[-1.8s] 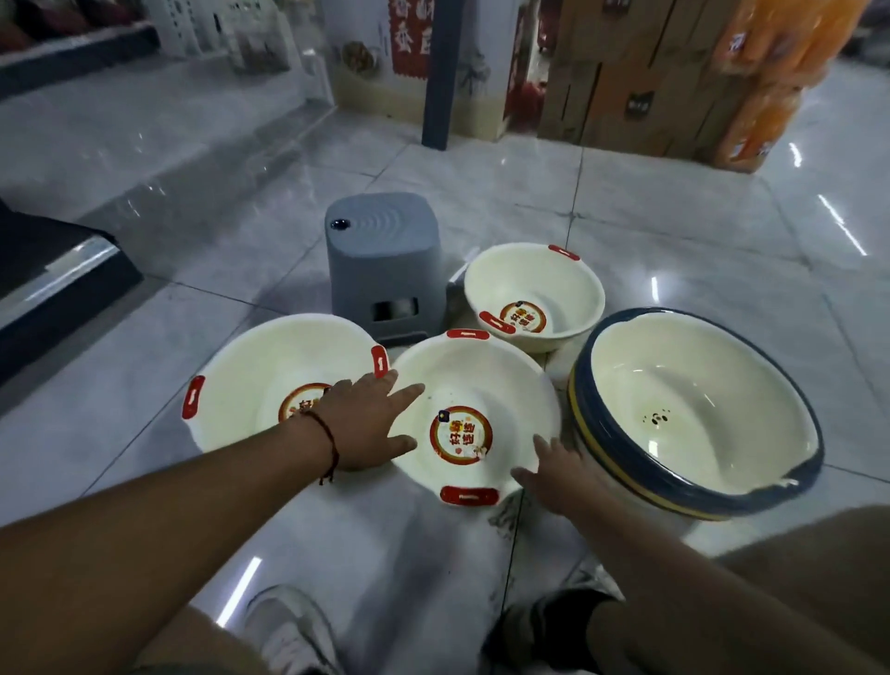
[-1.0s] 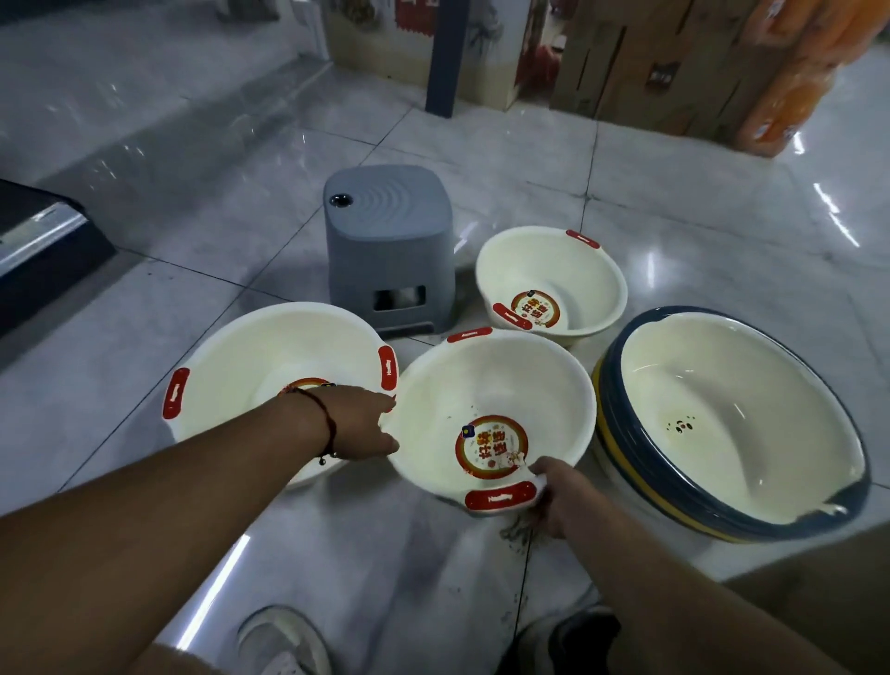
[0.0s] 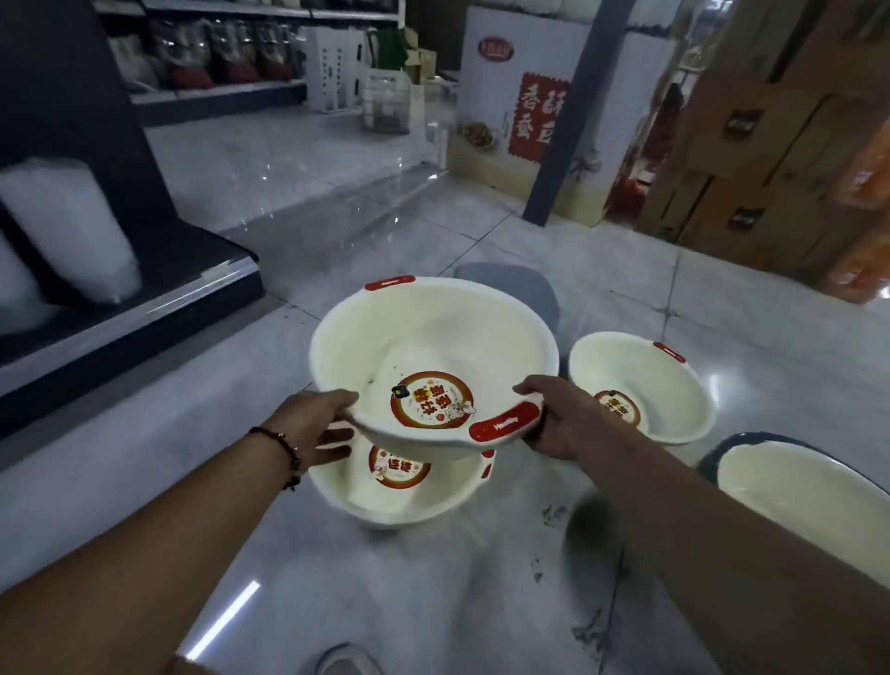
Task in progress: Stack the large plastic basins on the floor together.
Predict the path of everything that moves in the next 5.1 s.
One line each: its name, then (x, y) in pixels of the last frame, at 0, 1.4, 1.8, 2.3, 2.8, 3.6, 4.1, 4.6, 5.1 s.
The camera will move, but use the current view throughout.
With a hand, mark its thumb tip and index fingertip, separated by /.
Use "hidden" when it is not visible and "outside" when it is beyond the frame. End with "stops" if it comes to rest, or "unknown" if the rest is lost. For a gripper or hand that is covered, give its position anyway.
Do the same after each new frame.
white basin with red handles: (434, 365) (379, 428) (379, 428) (379, 428) (379, 428) (379, 428) (379, 428) hidden hidden
white basin with red handles: (642, 385) (642, 385) (642, 385) (629, 397) (630, 398) (389, 400) (416, 404) (399, 428) (399, 428)
left hand: (360, 390)/(355, 407) (587, 436)/(582, 403) (589, 454)/(584, 426) (563, 449)/(556, 428) (541, 397)/(527, 393) (339, 445)/(337, 445) (351, 449)/(347, 449) (420, 450)/(407, 416) (558, 302)/(533, 276)
right hand: (508, 398)/(509, 394) (617, 449)/(622, 438) (604, 429)/(618, 425) (622, 422)/(615, 436) (687, 439)/(687, 447) (477, 423)/(482, 417) (469, 451)/(493, 420) (461, 473)/(472, 450) (731, 357)/(734, 337)

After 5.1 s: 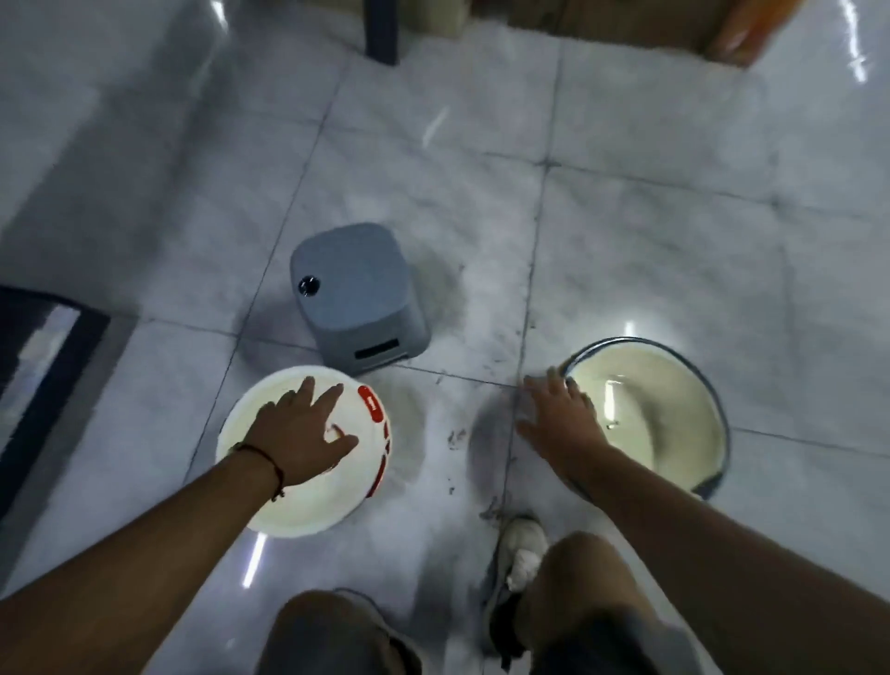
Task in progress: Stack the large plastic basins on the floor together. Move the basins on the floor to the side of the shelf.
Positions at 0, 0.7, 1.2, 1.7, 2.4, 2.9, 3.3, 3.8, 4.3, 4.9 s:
left hand: (357, 434)/(337, 379) outside unknown
right hand: (515, 418)/(528, 373) outside unknown

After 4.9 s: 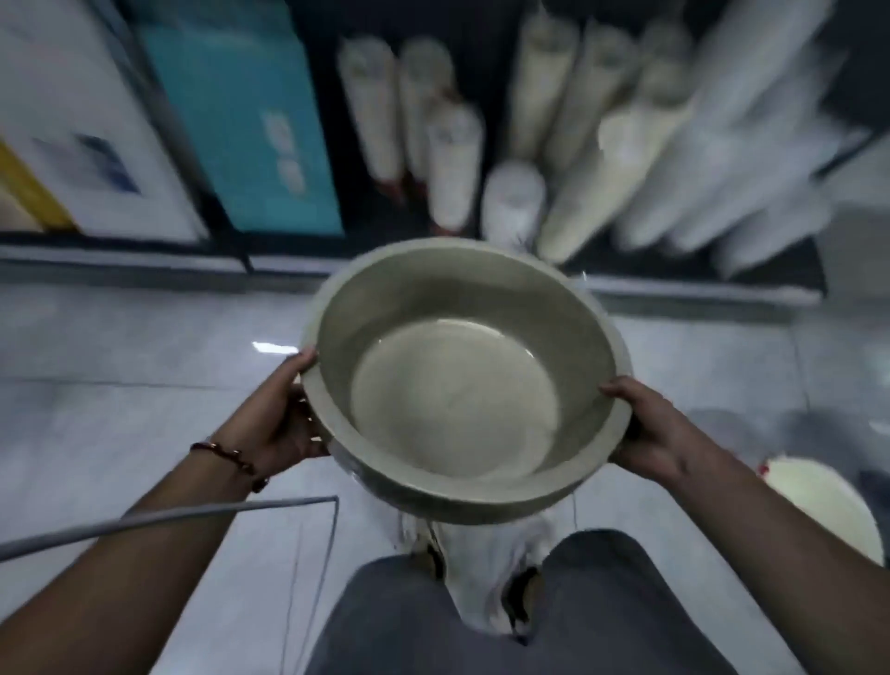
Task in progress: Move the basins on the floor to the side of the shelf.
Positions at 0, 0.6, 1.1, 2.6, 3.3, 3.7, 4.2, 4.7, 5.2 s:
stack of gray-green basins: (464, 379) outside outside outside outside outside outside outside outside
left hand: (318, 345)/(347, 372) outside unknown
right hand: (601, 390)/(581, 387) outside/(233, 68) unknown

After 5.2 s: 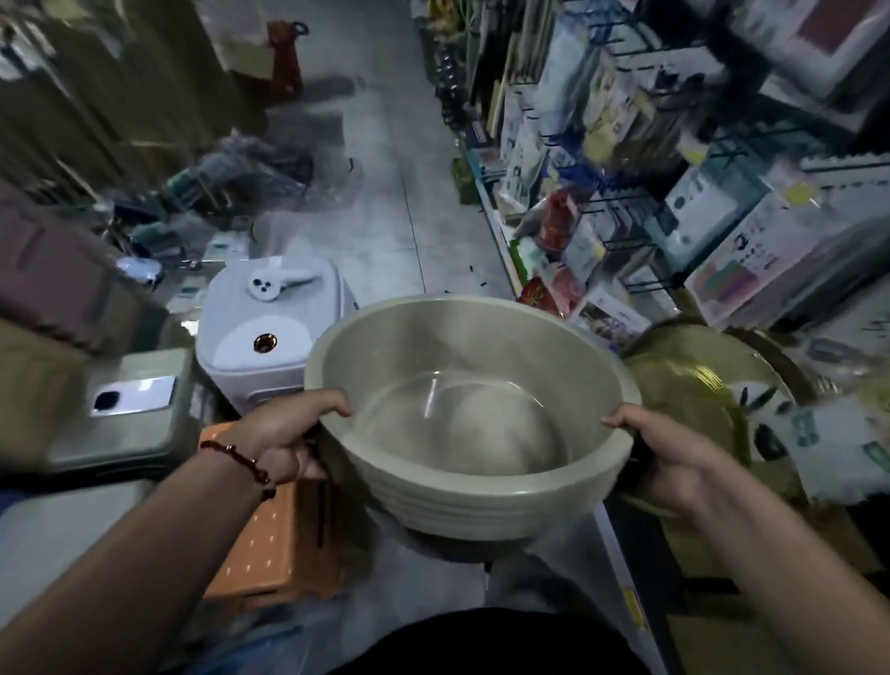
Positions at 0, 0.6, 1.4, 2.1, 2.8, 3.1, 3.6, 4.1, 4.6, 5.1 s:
stack of gray-green basins: (470, 418) (442, 208) (393, 113) (314, 94) (249, 185) (262, 249) (289, 298) (288, 287) (229, 190) hidden
left hand: (352, 417)/(360, 413) (365, 208)/(364, 208) (330, 97)/(332, 94) (288, 115)/(292, 134) (242, 203)/(242, 210) (277, 264)/(274, 264) (315, 307)/(307, 319) (304, 295)/(304, 310) (179, 225)/(144, 240) outside
right hand: (596, 427)/(590, 427) (520, 171)/(513, 177) (447, 82)/(445, 91) (340, 62)/(338, 63) (270, 141)/(267, 151) (276, 202)/(273, 212) (311, 254)/(305, 261) (288, 248)/(287, 248) (153, 193)/(126, 203) outside

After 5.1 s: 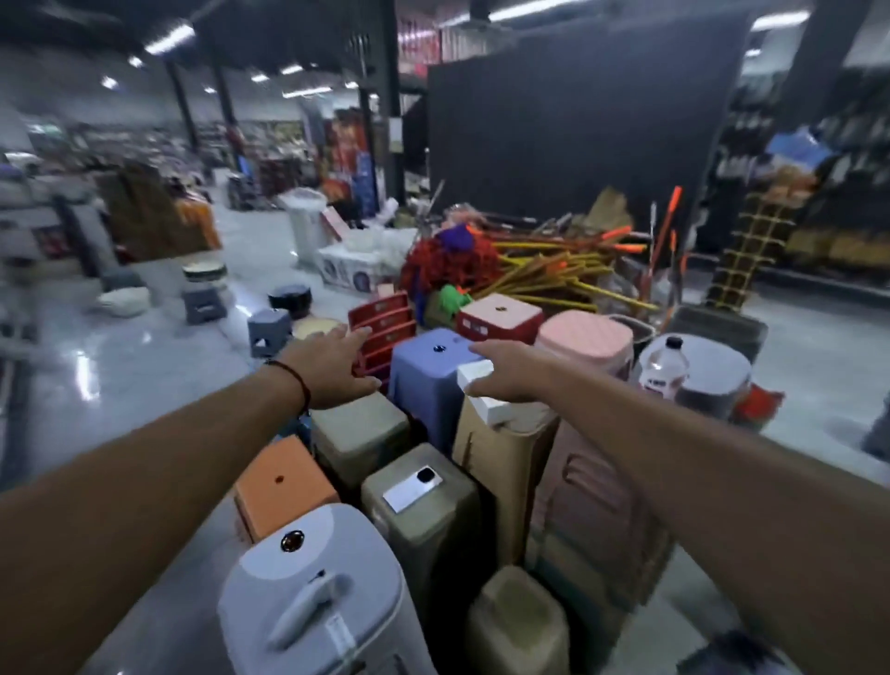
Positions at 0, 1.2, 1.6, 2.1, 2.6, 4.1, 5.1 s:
left hand: (382, 382)/(368, 322) outside outside outside (11, 325)/(4, 308) (54, 241)/(49, 233) (92, 231)/(86, 227)
right hand: (464, 389)/(470, 344) (16, 403)/(72, 345) (16, 380)/(58, 337) (50, 328)/(73, 302) (83, 316)/(103, 298) (92, 238)/(101, 230) (120, 232)/(130, 230)

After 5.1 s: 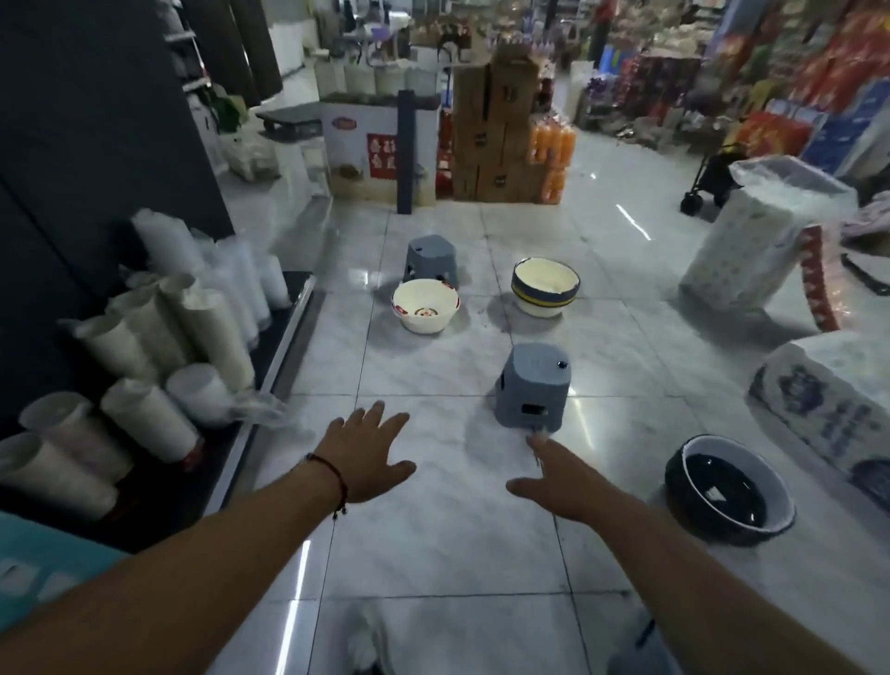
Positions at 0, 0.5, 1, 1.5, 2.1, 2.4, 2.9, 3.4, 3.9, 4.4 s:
stack of blue- and yellow-rimmed basins: (545, 285) (545, 285) (545, 285) (545, 285) (545, 285) (545, 285) (545, 285) (546, 283) (574, 217) (631, 151)
left hand: (414, 459)/(406, 404) (419, 320)/(416, 297) (455, 245)/(453, 233) (479, 206)/(476, 199) (513, 191)/(515, 190) (526, 205)/(526, 205) (528, 259)/(526, 258) (523, 267)/(523, 274) (566, 194)/(557, 205) (626, 133)/(622, 142)
right hand: (505, 483)/(529, 434) (472, 327)/(493, 323) (505, 271)/(523, 268) (519, 218)/(533, 216) (539, 208)/(553, 213) (555, 221)/(567, 226) (560, 272)/(568, 286) (562, 291)/(559, 295) (596, 214)/(589, 220) (631, 133)/(626, 146)

